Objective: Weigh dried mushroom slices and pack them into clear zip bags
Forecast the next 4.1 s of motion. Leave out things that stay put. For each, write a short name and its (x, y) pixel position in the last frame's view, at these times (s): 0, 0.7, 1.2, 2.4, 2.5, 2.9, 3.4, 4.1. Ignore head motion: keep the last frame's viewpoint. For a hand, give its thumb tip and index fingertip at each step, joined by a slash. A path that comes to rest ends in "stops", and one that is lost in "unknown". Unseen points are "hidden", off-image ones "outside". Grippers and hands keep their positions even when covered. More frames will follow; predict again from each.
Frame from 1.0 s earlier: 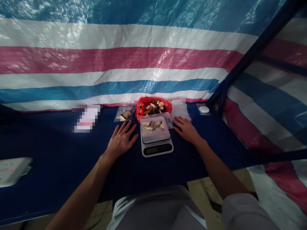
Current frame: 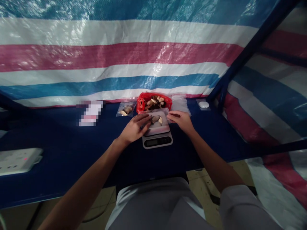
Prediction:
left hand: (150, 125)/(153, 118) (155, 107)/(155, 101) (152, 105)/(152, 107) (145, 107)/(145, 111) (146, 108)/(144, 111) (147, 108)/(146, 111) (149, 110)/(148, 113) (150, 110)/(148, 115)
right hand: (166, 116)/(167, 114) (163, 110)/(161, 110) (161, 100)/(160, 96) (160, 106)/(159, 109) (158, 107)/(158, 109) (158, 107)/(158, 109) stops

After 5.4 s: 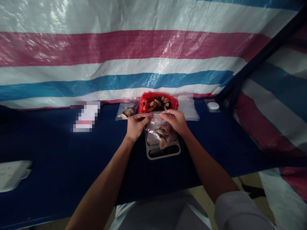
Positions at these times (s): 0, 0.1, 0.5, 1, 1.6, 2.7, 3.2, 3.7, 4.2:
clear zip bag of mushroom slices: (159, 130) (160, 131) (162, 133) (160, 132) (147, 126) (109, 113) (116, 111) (114, 112) (112, 110)
left hand: (154, 115)/(152, 116) (155, 116)/(153, 116) (155, 116)/(154, 118) (157, 117)/(155, 117) (143, 114)/(143, 116) (106, 102)/(104, 101) (116, 118)/(121, 114) (116, 114)/(120, 109) (116, 118)/(123, 113)
right hand: (160, 115)/(159, 115) (159, 116)/(158, 115) (160, 117)/(160, 117) (162, 115)/(161, 116) (154, 107)/(153, 107) (122, 113)/(122, 114) (127, 116)/(125, 116) (125, 116)/(123, 114) (125, 121)/(123, 115)

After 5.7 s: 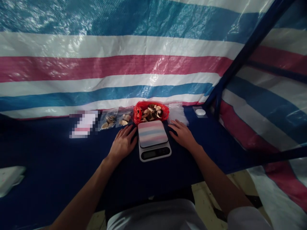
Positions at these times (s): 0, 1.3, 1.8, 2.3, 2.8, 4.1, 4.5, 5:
clear zip bag: hidden hidden hidden hidden (176, 114) (158, 123) (154, 125) (147, 120)
left hand: (136, 137)/(136, 129) (135, 138)/(136, 130) (133, 133)/(135, 127) (136, 137)/(137, 129) (136, 138)/(136, 129) (146, 126)/(147, 121) (148, 119)/(150, 116) (139, 118)/(137, 115)
right hand: (171, 131)/(168, 126) (171, 133)/(167, 127) (175, 123)/(172, 119) (173, 123)/(170, 122) (174, 121)/(172, 121) (161, 110)/(157, 111) (157, 108)/(154, 109) (160, 109)/(159, 112)

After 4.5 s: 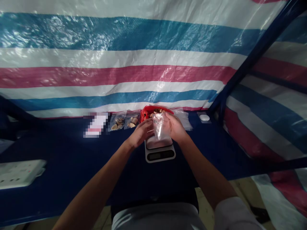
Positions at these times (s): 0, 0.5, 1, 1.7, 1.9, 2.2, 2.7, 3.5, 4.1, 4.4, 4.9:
clear zip bag: (160, 128) (153, 123) (148, 123) (144, 122) (143, 125) (144, 128) (147, 126) (150, 123) stops
left hand: (155, 122)/(156, 120) (147, 121)/(145, 118) (144, 118)/(144, 115) (140, 116)/(140, 113) (141, 118)/(142, 114) (145, 118)/(146, 117) (146, 119)/(148, 118) (150, 121)/(150, 110) (158, 130)/(149, 107) (155, 126)/(149, 108) (156, 126)/(150, 109)
right hand: (164, 112)/(160, 113) (166, 114)/(165, 116) (149, 119)/(148, 119) (152, 112)/(150, 111) (151, 109)/(149, 108) (150, 112)/(149, 115) (150, 120)/(150, 122) (152, 116)/(151, 116) (151, 118)/(150, 118) (151, 118)/(151, 120) (150, 116)/(149, 116)

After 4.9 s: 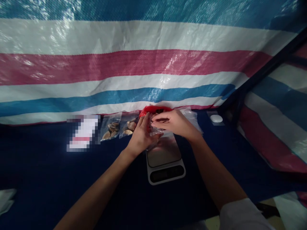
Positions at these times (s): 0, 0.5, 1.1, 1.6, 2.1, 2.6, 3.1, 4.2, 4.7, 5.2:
clear zip bag: (153, 132) (153, 129) (152, 129) (154, 131) (155, 130) (148, 131) (140, 128) (139, 129) (141, 129) (142, 130)
left hand: (160, 133)/(152, 112) (161, 139)/(152, 113) (157, 134)/(151, 113) (157, 137)/(154, 116) (159, 139)/(155, 115) (158, 130)/(152, 117) (149, 124)/(144, 112) (148, 125)/(145, 113) (150, 126)/(146, 114) (151, 127)/(148, 115)
right hand: (153, 124)/(151, 123) (154, 124)/(152, 124) (151, 126)/(148, 123) (154, 126)/(154, 128) (158, 125)/(156, 127) (158, 121)/(156, 122) (164, 119)/(161, 116) (166, 119)/(165, 118) (166, 124)/(166, 122) (168, 123)/(167, 124)

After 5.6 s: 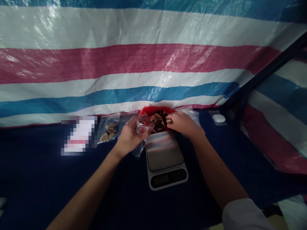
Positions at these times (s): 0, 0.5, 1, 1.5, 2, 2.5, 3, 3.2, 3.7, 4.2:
clear zip bag: (143, 132) (143, 132) (148, 135) (149, 138) (149, 140) (148, 136) (145, 133) (143, 131) stops
pale dried mushroom slices: (169, 121) (168, 118) (158, 124) (157, 128) (154, 130) (150, 132) (145, 129) (141, 131) (139, 143) (139, 143)
left hand: (152, 130)/(149, 117) (153, 129)/(149, 118) (159, 135)/(157, 119) (161, 137)/(157, 118) (163, 142)/(159, 116) (160, 137)/(156, 118) (155, 136)/(151, 116) (154, 135)/(151, 117) stops
right hand: (170, 122)/(167, 123) (168, 119)/(166, 119) (161, 125)/(155, 119) (158, 130)/(152, 130) unknown

